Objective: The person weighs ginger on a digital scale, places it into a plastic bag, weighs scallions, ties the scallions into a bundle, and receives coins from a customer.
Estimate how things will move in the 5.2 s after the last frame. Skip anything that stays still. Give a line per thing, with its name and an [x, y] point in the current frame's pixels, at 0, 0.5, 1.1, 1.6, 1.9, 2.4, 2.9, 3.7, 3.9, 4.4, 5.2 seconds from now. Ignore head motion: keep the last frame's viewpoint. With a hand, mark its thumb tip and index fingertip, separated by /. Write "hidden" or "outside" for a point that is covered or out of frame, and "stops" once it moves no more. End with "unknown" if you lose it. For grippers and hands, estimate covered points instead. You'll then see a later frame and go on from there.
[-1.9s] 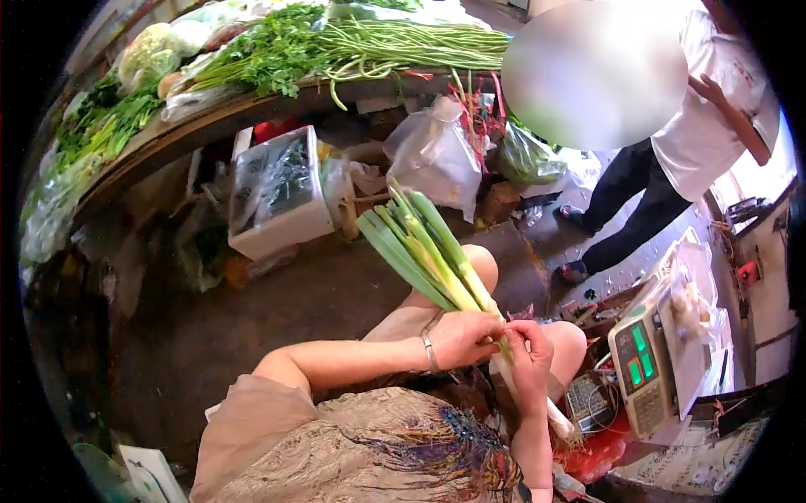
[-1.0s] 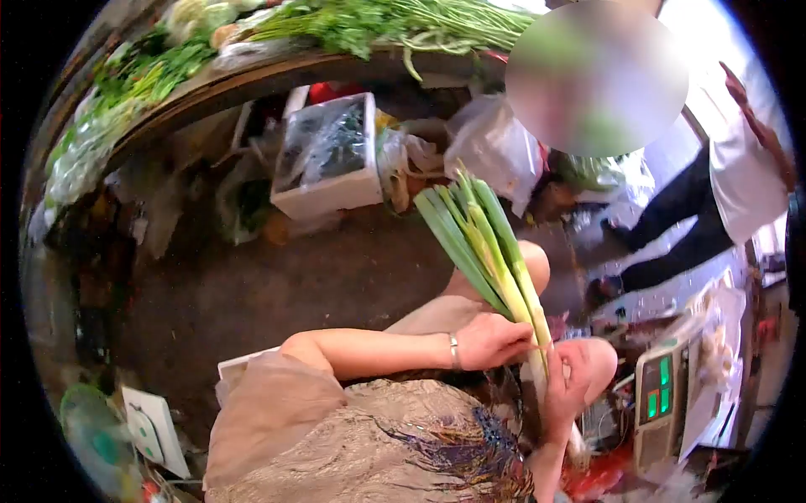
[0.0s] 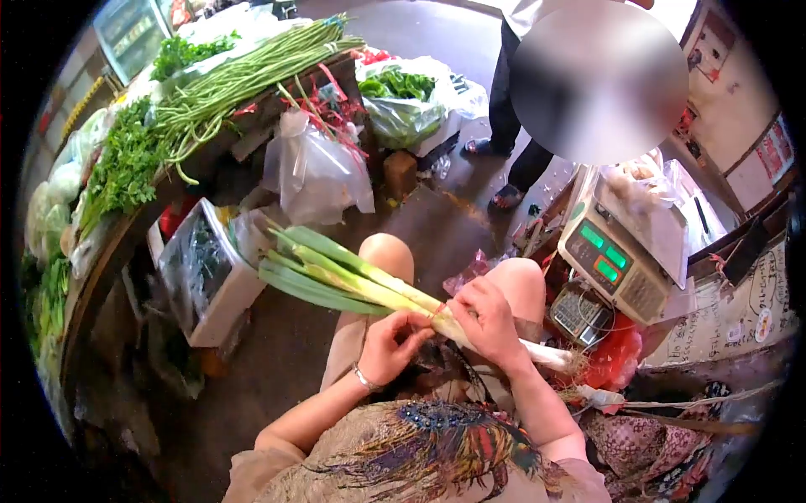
bundle of scallions with red tie: [405, 299] [405, 300] [396, 302] [397, 298] [397, 301] [400, 303] [424, 312] [620, 183] stops
left hand: [425, 333]/[425, 326] [423, 331]/[427, 322] [427, 335]/[427, 329] [432, 335]/[446, 314] [426, 336]/[436, 318] [424, 354]/[430, 348] [429, 369]/[433, 361] [427, 360]/[427, 351] [422, 354]/[423, 345] [389, 284]/[373, 245] [378, 278]/[360, 244]
right hand: [455, 306]/[461, 305] [436, 331]/[439, 320] [445, 328]/[441, 317] [439, 319]/[437, 307] [439, 318]/[436, 308] [441, 317]/[439, 310] [435, 331]/[436, 294] [629, 206]/[637, 178] [623, 209]/[634, 184] [489, 233]/[485, 213] [464, 267]/[462, 254]

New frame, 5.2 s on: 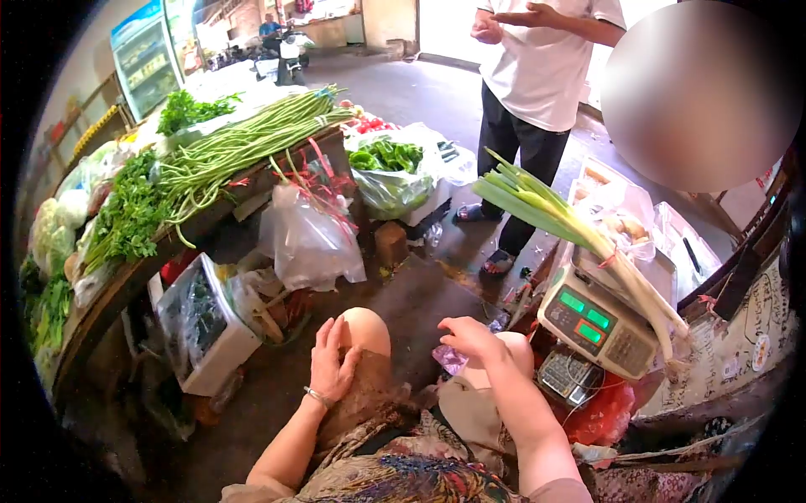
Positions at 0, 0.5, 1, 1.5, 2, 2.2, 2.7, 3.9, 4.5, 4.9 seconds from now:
left hand: [357, 350]/[341, 318] [340, 356]/[322, 330] [336, 356]/[319, 337] [361, 361]/[361, 358] [421, 382]/[428, 365] [459, 400]/[471, 375] [446, 414]/[459, 403] [361, 409]/[368, 400] [365, 402]/[374, 378] [363, 376]/[368, 362]
right hand: [444, 339]/[443, 326] [443, 338]/[443, 325] [445, 339]/[444, 324] [448, 337]/[447, 327] [440, 328]/[438, 317] [448, 331]/[442, 321] [444, 331]/[441, 323] [444, 329]/[442, 319] [441, 316]/[440, 304] [471, 258]/[457, 252]

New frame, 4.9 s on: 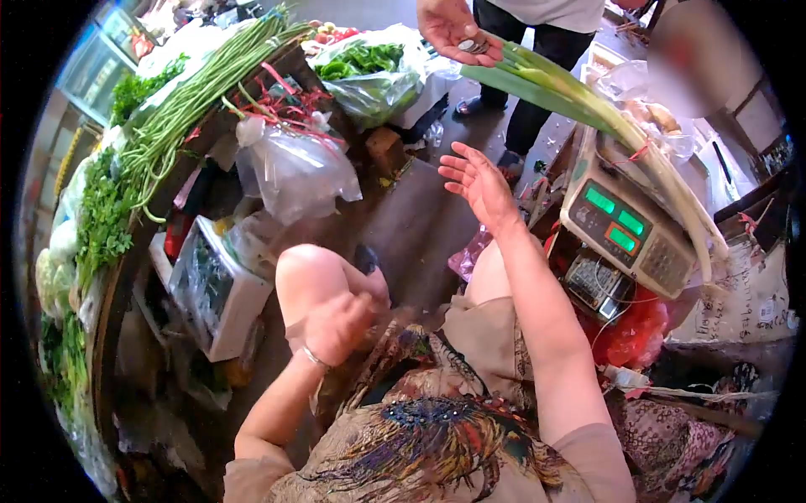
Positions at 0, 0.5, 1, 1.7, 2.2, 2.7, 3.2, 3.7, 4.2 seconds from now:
handful of silver coins: [472, 45] [472, 45] hidden hidden [466, 149] [458, 154] [444, 150] [438, 149] [406, 162]
left hand: [363, 313]/[367, 295] [332, 258]/[322, 239] [337, 252]/[326, 240] [338, 250]/[329, 240] [354, 245]/[347, 223] [449, 172]/[443, 134] [436, 154]/[438, 134] [395, 132]/[410, 125] [372, 132]/[411, 120]
right hand: [471, 152]/[454, 148] [496, 141]/[471, 135] [503, 91]/[476, 79] [517, 97]/[493, 76] [499, 111]/[452, 98] [497, 112]/[440, 97] [480, 114]/[426, 109] [460, 113]/[423, 110] [442, 113]/[434, 91]

